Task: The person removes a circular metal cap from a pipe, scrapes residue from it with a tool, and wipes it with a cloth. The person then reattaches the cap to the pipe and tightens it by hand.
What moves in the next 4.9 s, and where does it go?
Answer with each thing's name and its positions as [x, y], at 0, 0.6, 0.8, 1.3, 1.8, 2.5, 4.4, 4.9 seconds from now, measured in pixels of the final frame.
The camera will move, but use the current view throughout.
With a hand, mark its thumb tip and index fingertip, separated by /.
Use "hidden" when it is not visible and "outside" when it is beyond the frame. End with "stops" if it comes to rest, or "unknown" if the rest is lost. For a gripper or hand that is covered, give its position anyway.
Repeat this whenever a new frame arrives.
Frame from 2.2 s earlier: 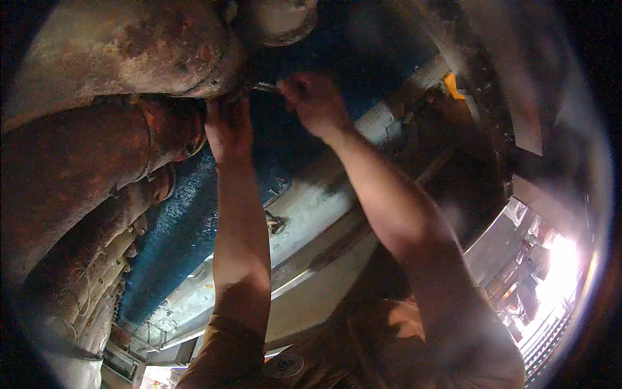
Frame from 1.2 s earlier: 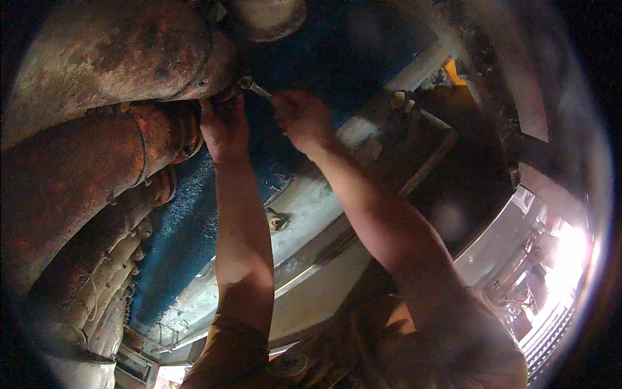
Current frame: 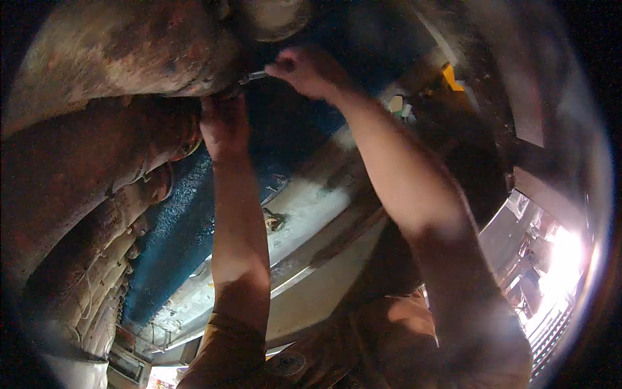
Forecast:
small steel wrench: [259, 75] [250, 104] [254, 103] [260, 85] [284, 83] [240, 91] [245, 97] [247, 92]
left hand: [205, 94]/[211, 79] [206, 98]/[209, 82] [226, 95]/[216, 82] [207, 94]/[210, 80] [200, 94]/[207, 79] stops
right hand: [267, 68]/[279, 70] [261, 110]/[261, 114] [264, 114]/[265, 116] [264, 94]/[272, 84] [293, 97]/[289, 91] [241, 87]/[243, 75] [248, 101]/[247, 103] [245, 95]/[246, 95]

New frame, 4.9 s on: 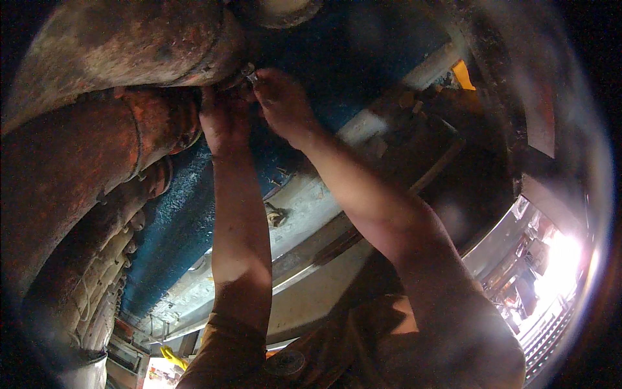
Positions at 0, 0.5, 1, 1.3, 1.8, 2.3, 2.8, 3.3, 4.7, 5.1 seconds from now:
round rusty metal cap: [228, 84] [228, 85] [229, 82] [228, 83] [230, 83] [228, 83] [233, 100] [227, 160] [221, 167] [224, 164]
small steel wrench: [254, 80] [255, 71] [257, 63] [254, 60] [251, 64] [249, 61] [256, 63] [254, 60] [286, 159] [275, 171]
left hand: [201, 83]/[221, 65] [231, 78]/[219, 66] [204, 82]/[213, 62] [204, 82]/[216, 62] [204, 82]/[217, 63] [203, 82]/[214, 62] [208, 100]/[225, 79] [221, 172]/[217, 152] [190, 172]/[208, 156] [192, 170]/[208, 155]
right hand: [252, 84]/[252, 83] [251, 65]/[274, 60] [243, 73]/[258, 58] [244, 75]/[257, 63] [245, 76]/[254, 66] [244, 73]/[255, 65] [247, 73]/[258, 63] [243, 72]/[254, 62] [286, 170]/[288, 149] [282, 176]/[278, 163]

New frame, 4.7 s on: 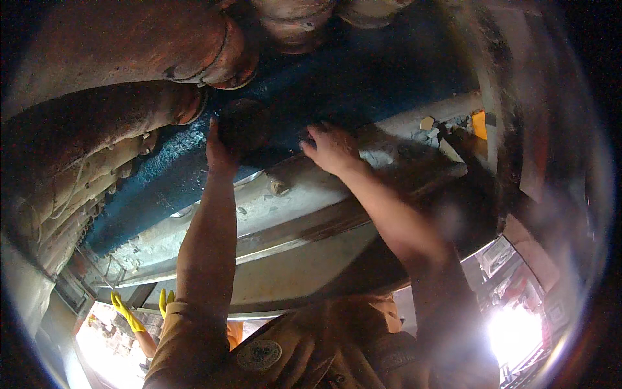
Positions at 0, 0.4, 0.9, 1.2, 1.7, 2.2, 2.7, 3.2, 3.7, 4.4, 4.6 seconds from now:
round rusty metal cap: [244, 125] [247, 125] [251, 120] [253, 116] [249, 124] [210, 212] [213, 228] [214, 222] [165, 172] [193, 167] [199, 168]
small steel wrench: [307, 139] [293, 147] [298, 141] [301, 132] [324, 119] [319, 113] [312, 114] [300, 128] [304, 136] [302, 139] [305, 142]
left hand: [215, 119]/[236, 111] [215, 118]/[234, 111] [220, 114]/[236, 107] [237, 121]/[238, 112] [236, 138]/[229, 126] [206, 231]/[201, 221] [213, 246]/[205, 231] [211, 240]/[204, 224] [175, 183]/[166, 172] [206, 168]/[185, 157] [222, 172]/[181, 162]
right hand: [304, 149]/[312, 130] [297, 154]/[298, 140] [302, 145]/[304, 135] [303, 142]/[305, 127] [319, 128]/[320, 115] [319, 120]/[321, 107] [311, 123]/[308, 112] [301, 133]/[296, 122] [307, 142]/[300, 130] stops

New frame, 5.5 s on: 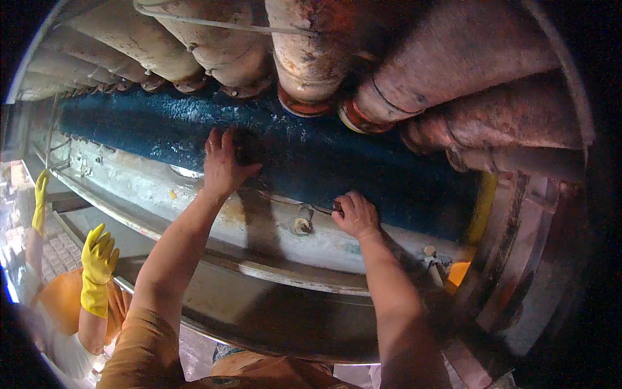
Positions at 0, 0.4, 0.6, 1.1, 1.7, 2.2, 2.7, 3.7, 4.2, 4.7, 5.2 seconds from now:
round rusty metal cap: [242, 149] [239, 154] [237, 154] [214, 132] [210, 142] [210, 172] [182, 237] [171, 239] [172, 237] [176, 235] [200, 264]
small steel wrench: [336, 207] [336, 208] [335, 208] [337, 208] [337, 208] [342, 208] [352, 197] [362, 184] [382, 199] [311, 230] [233, 306]
left hand: [253, 167]/[234, 131] [249, 179]/[237, 150] [245, 178]/[237, 150] [228, 153]/[213, 137] [223, 156]/[208, 137] [171, 169]/[208, 151] [146, 243]/[169, 216] [143, 245]/[159, 218] [143, 242]/[160, 215] [147, 237]/[166, 213] [207, 295]/[197, 265]
right hand: [335, 211]/[340, 200] [335, 211]/[340, 201] [335, 211]/[339, 200] [335, 212]/[340, 201] [335, 213]/[340, 200] [342, 212]/[345, 200] [346, 200]/[352, 186] [356, 190]/[365, 180] [389, 184]/[385, 179] [296, 215]/[289, 203] [217, 267]/[215, 252]

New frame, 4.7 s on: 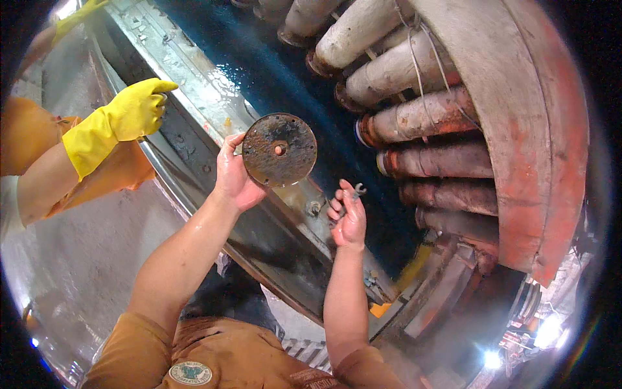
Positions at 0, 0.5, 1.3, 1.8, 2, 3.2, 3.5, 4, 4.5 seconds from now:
round rusty metal cap: [279, 150] [299, 180] [286, 199] [282, 201] [283, 198] [282, 200] [278, 204] [277, 204] [264, 193]
small steel wrench: [348, 204] [304, 225] [322, 220] [325, 212] [328, 209] [325, 207] [324, 209] [327, 208] [318, 193]
left hand: [243, 133]/[280, 130] [301, 204]/[292, 180] [265, 188]/[262, 169] [265, 183]/[255, 175] [269, 188]/[257, 170] [258, 175]/[260, 174] [267, 190]/[259, 179] [267, 183]/[256, 183] [253, 156]/[245, 175]
right hand: [348, 190]/[340, 182] [331, 185]/[307, 179] [302, 210]/[304, 190] [309, 198]/[305, 192] [310, 197]/[306, 190] [306, 200]/[300, 201] [307, 197]/[302, 210] [311, 193]/[303, 207] [303, 182]/[298, 196]

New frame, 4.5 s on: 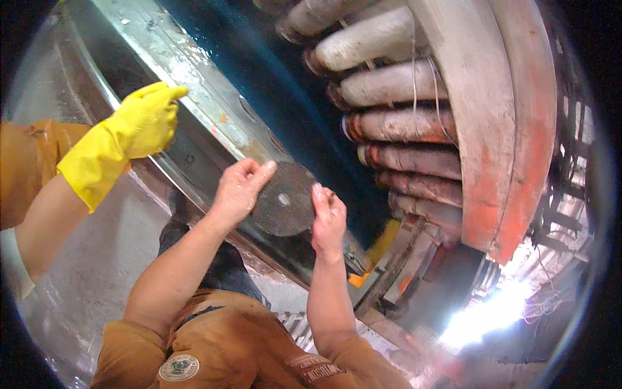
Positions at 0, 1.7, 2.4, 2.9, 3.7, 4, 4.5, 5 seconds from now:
round rusty metal cap: [284, 199] [181, 156] outside hidden hidden hidden hidden hidden
small steel wrench: [330, 198] [267, 171] [258, 208] [159, 30] hidden outside outside outside
left hand: [274, 166]/[264, 183] [150, 143]/[174, 133] [118, 8]/[136, 3] unknown
right hand: [318, 189]/[313, 200] [263, 153]/[263, 166] [251, 197]/[254, 217] [230, 178]/[245, 176] unknown

